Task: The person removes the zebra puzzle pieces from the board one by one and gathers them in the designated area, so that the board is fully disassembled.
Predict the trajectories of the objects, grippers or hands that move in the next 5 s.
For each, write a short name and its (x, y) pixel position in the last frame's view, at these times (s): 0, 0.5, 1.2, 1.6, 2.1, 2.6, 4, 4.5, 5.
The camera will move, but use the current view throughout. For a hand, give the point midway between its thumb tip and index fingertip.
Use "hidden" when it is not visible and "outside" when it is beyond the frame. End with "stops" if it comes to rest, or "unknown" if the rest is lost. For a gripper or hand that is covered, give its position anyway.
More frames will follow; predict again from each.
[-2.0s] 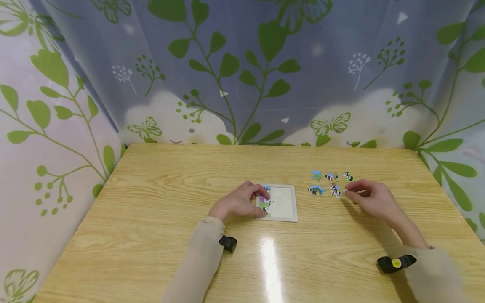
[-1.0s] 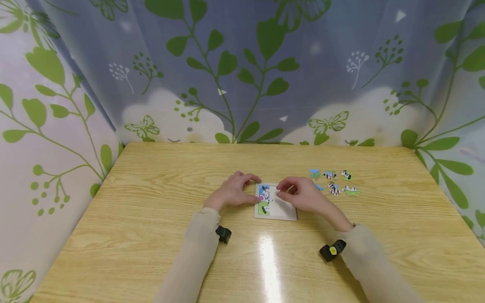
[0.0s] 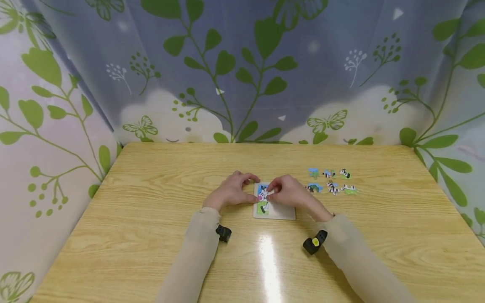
blue zebra puzzle piece: (262, 189) (263, 189) (263, 189) (268, 189) (302, 195) (313, 200) hidden (317, 201) (317, 201)
right hand: (267, 193) (267, 192) (266, 189) (272, 188) (304, 195) (314, 199) (271, 194) stops

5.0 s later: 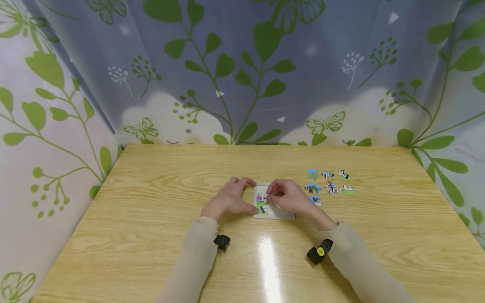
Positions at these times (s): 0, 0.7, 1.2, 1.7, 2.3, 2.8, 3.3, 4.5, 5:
pink and white zebra puzzle piece: (262, 199) (274, 195) (312, 200) (331, 204) (336, 204) stops
green zebra puzzle piece: (263, 210) (263, 210) (263, 210) (263, 210) (263, 210) (263, 210) (263, 210) (261, 208) (276, 204)
right hand: (268, 195) (279, 191) (314, 195) (331, 199) (333, 197) (302, 199) (272, 201) (264, 202) (278, 196)

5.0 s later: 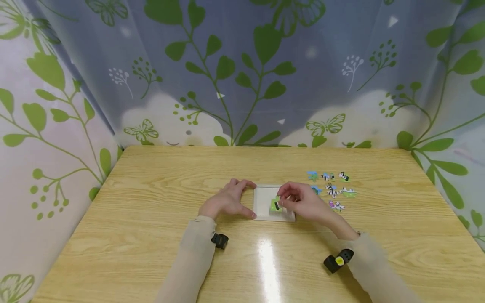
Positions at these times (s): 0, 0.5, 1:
green zebra puzzle piece: (276, 205) (322, 204) (353, 207)
right hand: (278, 197) (320, 198) (349, 199)

